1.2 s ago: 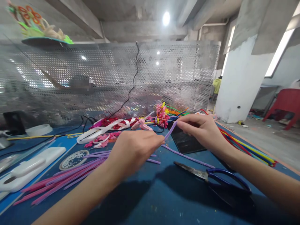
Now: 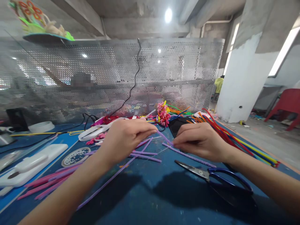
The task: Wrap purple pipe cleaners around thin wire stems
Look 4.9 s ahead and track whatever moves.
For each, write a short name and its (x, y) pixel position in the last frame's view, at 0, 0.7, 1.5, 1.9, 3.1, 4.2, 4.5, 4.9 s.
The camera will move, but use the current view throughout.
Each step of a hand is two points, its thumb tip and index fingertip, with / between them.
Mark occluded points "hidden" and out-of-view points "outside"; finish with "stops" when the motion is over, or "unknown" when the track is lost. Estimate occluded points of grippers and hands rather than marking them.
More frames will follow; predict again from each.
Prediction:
purple pipe cleaner wound on wire stem: (164, 137) (167, 138) (175, 129) (164, 135) (173, 130) (176, 133) (172, 143) (173, 134)
left hand: (157, 132)/(158, 133) (159, 135)/(161, 137) (165, 142)/(167, 143) (156, 133)/(158, 134) (164, 142)/(168, 136) (167, 144)/(171, 140) (166, 139)/(170, 139) (163, 142)/(169, 138)
right hand: (176, 147)/(172, 149) (176, 146)/(173, 148) (185, 128)/(183, 131) (176, 139)/(171, 142) (181, 131)/(176, 134) (181, 129)/(180, 133) (183, 148)/(178, 152) (182, 134)/(175, 138)

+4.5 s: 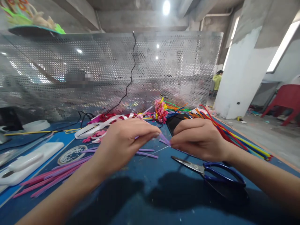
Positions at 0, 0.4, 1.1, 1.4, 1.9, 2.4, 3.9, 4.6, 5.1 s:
purple pipe cleaner wound on wire stem: (165, 140) (166, 131) (168, 133) (165, 141) (166, 132) (165, 143) (167, 137) (167, 133) (168, 139)
left hand: (159, 136)/(163, 136) (154, 139)/(162, 135) (157, 146)/(165, 141) (162, 137)/(165, 139) (156, 141)/(163, 139) (161, 141)/(163, 149) (162, 138)/(166, 134) (165, 135)/(165, 131) (162, 146)/(169, 144)
right hand: (175, 144)/(170, 148) (175, 130)/(169, 134) (175, 132)/(169, 133) (172, 147)/(170, 147) (172, 132)/(168, 134) (172, 145)/(168, 146) (166, 138)/(168, 144) (172, 134)/(170, 139) (169, 143)/(172, 145)

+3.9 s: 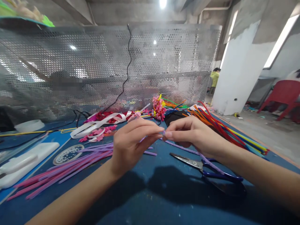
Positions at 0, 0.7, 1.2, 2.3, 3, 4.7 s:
left hand: (160, 135)/(164, 131) (163, 132)/(162, 129) (159, 144)/(166, 141) (161, 138)/(160, 137) (164, 140)/(160, 145) (144, 169)/(143, 167)
right hand: (163, 136)/(165, 142) (170, 131)/(168, 136) (167, 141)/(170, 143) (166, 135)/(166, 138) (169, 139)/(167, 143) unknown

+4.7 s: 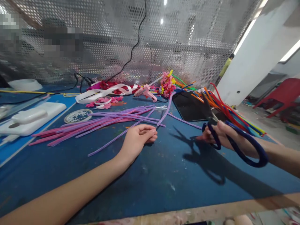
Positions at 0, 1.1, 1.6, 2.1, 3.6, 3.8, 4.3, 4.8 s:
purple pipe cleaner wound on wire stem: (167, 110) (179, 128) (179, 128) (179, 128) (179, 128) (179, 128) (179, 128) (185, 123)
purple pipe cleaner wound on wire stem: (185, 122) (185, 122) (185, 122) (185, 122) (185, 122) (185, 122) (185, 122) (202, 111)
blue-handled scissors: hidden (178, 138) (203, 130) (207, 153) stops

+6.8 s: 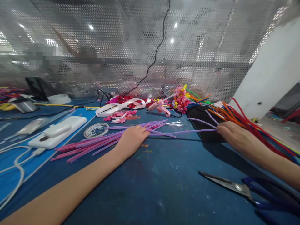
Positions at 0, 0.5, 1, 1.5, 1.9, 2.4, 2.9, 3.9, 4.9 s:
long purple pipe cleaner: (180, 132) (274, 104) (198, 115) (197, 116) (196, 116) (197, 115) (197, 116) (244, 132) (248, 112)
bunch of pink pipe cleaner pieces: (120, 116) (120, 116) (120, 116) (120, 116) (120, 116) (120, 116) (123, 118) (106, 123) (106, 123)
left hand: (146, 137)/(148, 136) (171, 127)/(171, 128) (163, 115)/(165, 114) (146, 119)/(144, 123) (141, 120)/(143, 119) (140, 118)/(141, 120) (130, 112)/(130, 113) (218, 144)/(209, 137) (205, 136)/(206, 140)
right hand: (223, 134)/(215, 134) (219, 130)/(219, 130) (204, 137)/(205, 139) (204, 137)/(205, 140) (203, 139)/(204, 141) (204, 141)/(203, 142) (205, 141)/(205, 143) (213, 136)/(210, 137) (209, 142)/(205, 144)

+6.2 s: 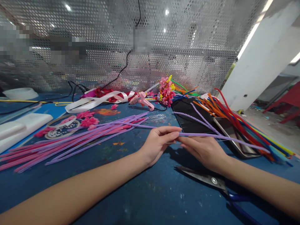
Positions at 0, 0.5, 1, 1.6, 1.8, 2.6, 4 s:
long purple pipe cleaner: (220, 137) (227, 117) (247, 117) (261, 118) (266, 110) (229, 111) (210, 94)
thin wire stem: (177, 142) (236, 143) hidden hidden hidden hidden hidden
left hand: (181, 135)/(180, 130) (183, 135)/(177, 129) (185, 139)/(173, 133) (189, 144)/(185, 128) (185, 144)/(194, 135) (184, 141)/(195, 142) (185, 151)/(189, 145)
right hand: (184, 144)/(177, 142) (187, 137)/(182, 136) (187, 137)/(182, 135) (189, 139)/(186, 139) (190, 139)/(190, 143) (194, 136)/(190, 136) (189, 147)/(189, 150)

